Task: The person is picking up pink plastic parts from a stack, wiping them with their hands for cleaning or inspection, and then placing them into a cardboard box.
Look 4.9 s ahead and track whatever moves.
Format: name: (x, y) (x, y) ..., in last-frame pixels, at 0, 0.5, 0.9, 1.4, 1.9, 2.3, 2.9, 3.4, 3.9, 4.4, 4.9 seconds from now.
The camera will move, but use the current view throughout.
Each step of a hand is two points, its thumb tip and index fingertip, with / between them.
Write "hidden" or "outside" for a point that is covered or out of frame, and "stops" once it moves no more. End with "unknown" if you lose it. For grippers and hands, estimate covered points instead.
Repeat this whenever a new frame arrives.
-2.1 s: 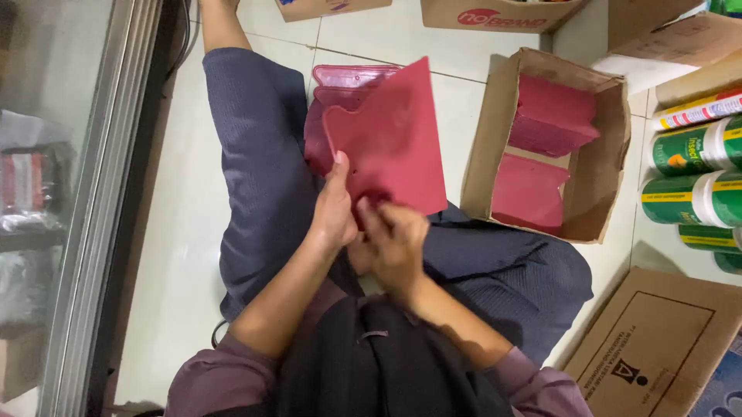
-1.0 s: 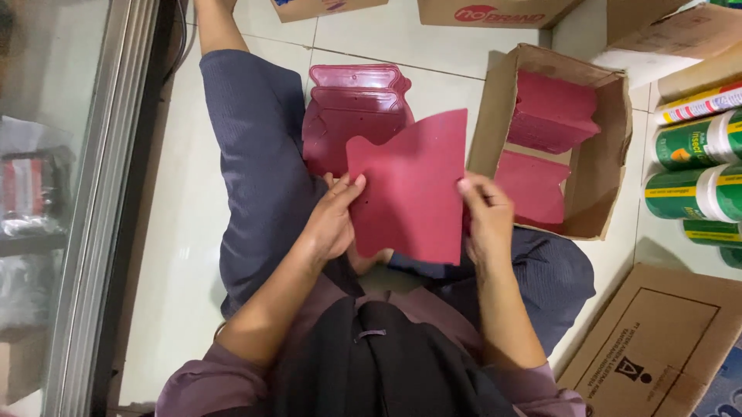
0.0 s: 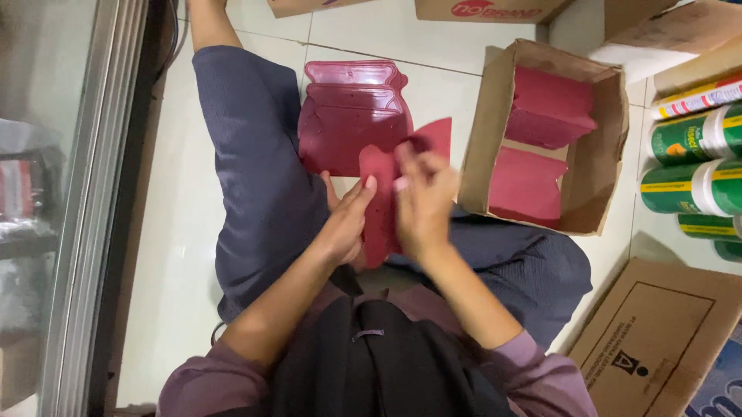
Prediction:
pink plastic sheet: (401, 191) (415, 180) (406, 162) (402, 157) (358, 144) (384, 152) (578, 191) (529, 192) (523, 188) (531, 186) (531, 186)
pink plastic sheet: (349, 139) (349, 139) (349, 139) (349, 139) (349, 139) (349, 139) (349, 139) (383, 132) (435, 102) (443, 139) (407, 192)
dark red cloth: (415, 148) (377, 177) (433, 163) (437, 185) (452, 195) hidden hidden hidden (538, 181) (505, 158) (449, 108)
left hand: (374, 175)/(335, 168) (354, 152)/(326, 166) (357, 151)/(324, 165) (364, 134)/(339, 152) (304, 140)/(331, 132) (388, 172)/(372, 172) (358, 164)/(354, 106) (355, 141)/(354, 97) (370, 130)/(356, 130) (385, 151)/(388, 140) (376, 189)/(380, 173)
right hand: (399, 176)/(401, 149) (381, 186)/(380, 179) (423, 186)/(423, 158) (426, 202)/(426, 176) (453, 202)/(452, 184) (411, 222)/(414, 205) (645, 201)/(640, 197) (582, 162)/(579, 154) (527, 187)/(536, 152) (511, 145)/(520, 121) (452, 126)/(451, 98)

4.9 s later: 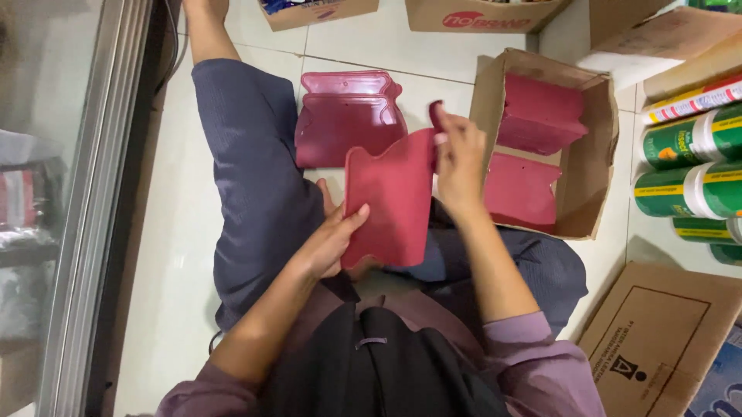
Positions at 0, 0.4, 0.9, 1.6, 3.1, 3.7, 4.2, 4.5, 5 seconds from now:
pink plastic sheet: (390, 203) (393, 196) (394, 183) (386, 159) (393, 184) (395, 210) (397, 203) (418, 205) (403, 184)
dark red cloth: (437, 118) (399, 151) (354, 186) (367, 212) (464, 200) (433, 142) (421, 159) (383, 173) (392, 187)
left hand: (368, 199)/(372, 184) (374, 189)/(379, 180) (372, 186)/(331, 181) (333, 166)/(322, 177) (340, 191)/(335, 171) (356, 192)/(322, 182) (355, 187)/(320, 180) (361, 184)/(341, 173) (362, 175)/(359, 166)
right hand: (441, 136)/(439, 108) (402, 180)/(398, 145) (363, 203)/(353, 187) (373, 232)/(363, 210) (480, 183)/(472, 168) (431, 165)/(429, 130) (415, 184)/(414, 149) (381, 194)/(373, 167) (387, 212)/(384, 181)

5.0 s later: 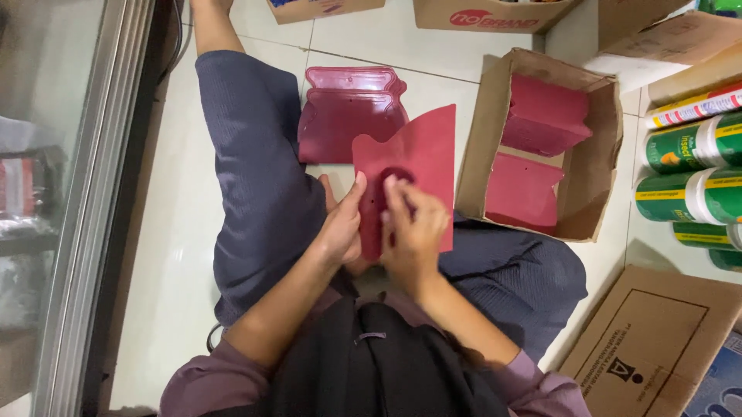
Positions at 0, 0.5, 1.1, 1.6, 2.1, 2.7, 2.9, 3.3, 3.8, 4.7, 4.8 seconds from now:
pink plastic sheet: (407, 182) (400, 166) (340, 139) (480, 149) (548, 180) (523, 194) stops
pink plastic sheet: (348, 125) (348, 125) (348, 125) (348, 125) (348, 125) (348, 125) (348, 125) (348, 125) (348, 125) (377, 137) (379, 149)
dark red cloth: (395, 185) (422, 179) (446, 203) hidden hidden (533, 179) (532, 177) (531, 176) (532, 177) (505, 176) (417, 173)
left hand: (365, 172)/(362, 163) (361, 169)/(368, 156) (304, 155)/(316, 143) (484, 212)/(472, 161) (349, 149)/(332, 91) (342, 151)/(329, 97) (341, 150)/(329, 97) (346, 151)/(329, 98) (346, 151)/(329, 98) (369, 150)/(363, 136) (367, 160)/(370, 154)
right hand: (389, 210)/(387, 178) (415, 201)/(420, 171) (453, 205)/(448, 191) (547, 197)/(541, 184) (614, 175)/(608, 175) (524, 187)/(530, 159) (524, 185)/(528, 157) (515, 182)/(527, 152) (517, 180)/(531, 156) (512, 157)/(517, 140) (412, 180)/(428, 160)

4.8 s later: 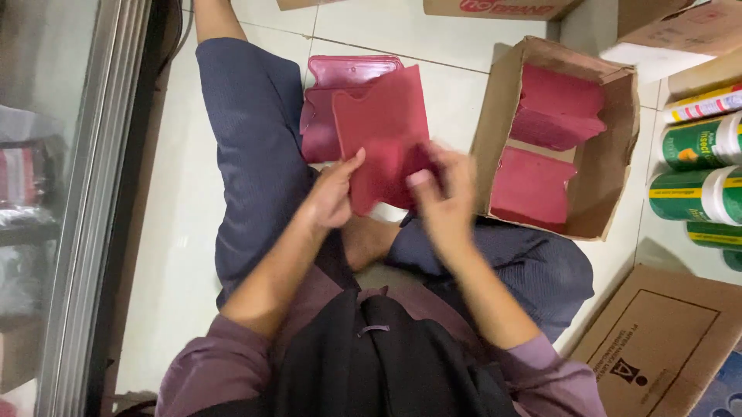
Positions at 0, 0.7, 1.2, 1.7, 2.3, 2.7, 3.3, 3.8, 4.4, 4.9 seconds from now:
pink plastic sheet: (381, 139) (416, 189) (405, 183) (415, 173) (399, 145) (380, 134) (368, 128) (415, 194) (402, 198) (408, 194)
dark red cloth: (419, 166) (364, 153) (443, 135) (391, 142) (399, 179) (436, 181) (452, 216) (437, 193) (411, 154) (407, 149)
left hand: (369, 151)/(373, 144) (366, 189)/(385, 197) (364, 192)/(343, 177) (346, 174)/(381, 165) (345, 165)/(324, 174) (328, 140)/(367, 135) (353, 171)/(340, 145) (353, 175)/(324, 165) (368, 184)/(335, 167) (376, 182)/(328, 172)
right hand: (414, 173)/(430, 152) (361, 182)/(345, 162) (447, 158)/(457, 138) (388, 169)/(380, 136) (394, 209)/(387, 180) (430, 201)/(430, 173) (452, 203)/(447, 186) (435, 207)/(442, 192) (387, 174)/(400, 159) (392, 173)/(394, 155)

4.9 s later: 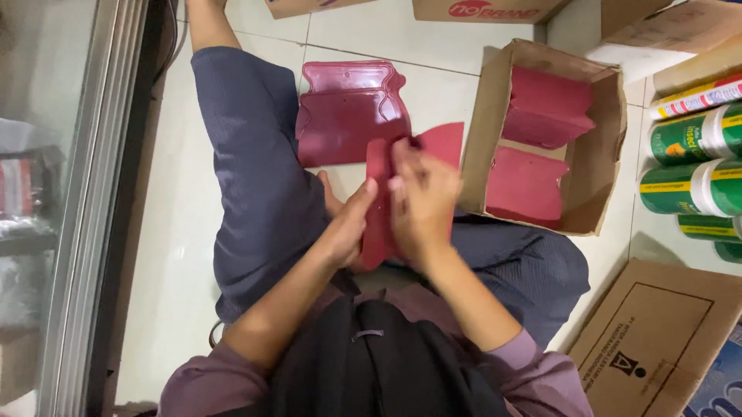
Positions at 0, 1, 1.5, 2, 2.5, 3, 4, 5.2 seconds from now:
pink plastic sheet: (408, 195) (403, 162) (393, 144) (367, 133) (429, 120) (565, 164) (524, 189) (528, 186)
pink plastic sheet: (348, 127) (348, 127) (348, 127) (348, 127) (348, 127) (348, 127) (410, 107) (454, 185)
dark red cloth: (407, 149) (400, 177) (396, 199) (455, 190) hidden hidden (533, 177) (379, 190)
left hand: (376, 183)/(328, 175) (355, 159)/(385, 151) (336, 135)/(373, 133) (336, 131)/(337, 128) (456, 188)/(455, 166) (352, 147)/(336, 86) (348, 120)/(336, 104) (381, 143)/(356, 152)
right hand: (393, 173)/(394, 155) (393, 176)/(393, 219) (390, 215)/(384, 194) (463, 191)/(461, 169) (465, 204)/(465, 189) (653, 174)/(649, 178) (520, 183)/(535, 149) (369, 196)/(362, 175)

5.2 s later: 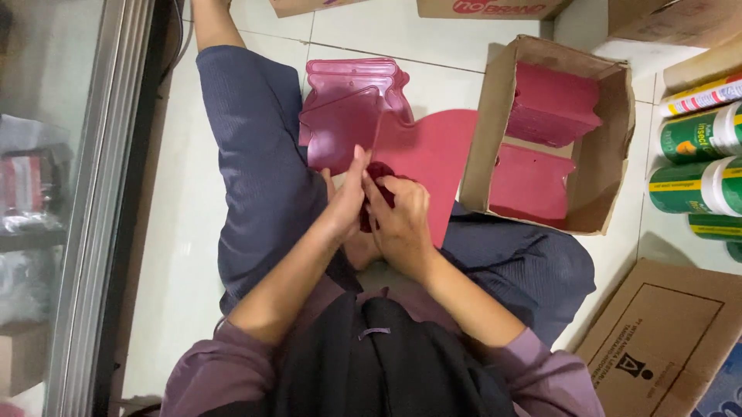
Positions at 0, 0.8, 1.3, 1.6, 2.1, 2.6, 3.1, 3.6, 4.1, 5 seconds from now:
pink plastic sheet: (420, 171) (404, 176) (389, 151) (414, 182) (410, 175) (393, 154) (390, 141) (364, 130) (416, 190) (408, 197)
dark red cloth: (378, 188) (380, 153) (379, 201) (412, 141) (365, 181) (388, 190) (388, 201) (436, 218) (474, 233) (434, 158)
left hand: (381, 141)/(356, 151) (361, 172)/(338, 159) (338, 167)/(334, 155) (379, 179)/(335, 170) (328, 173)/(322, 171) (343, 163)/(320, 169) (334, 163)/(333, 158) (316, 168)/(307, 138) (339, 176)/(349, 157) (379, 185)/(326, 175)
right hand: (369, 194)/(361, 173) (386, 165)/(387, 137) (375, 224)/(368, 201) (401, 161)/(398, 129) (373, 200)/(361, 175) (397, 198)/(392, 169) (377, 211)/(375, 214) (441, 198)/(432, 191) (460, 204)/(453, 197) (408, 185)/(434, 142)

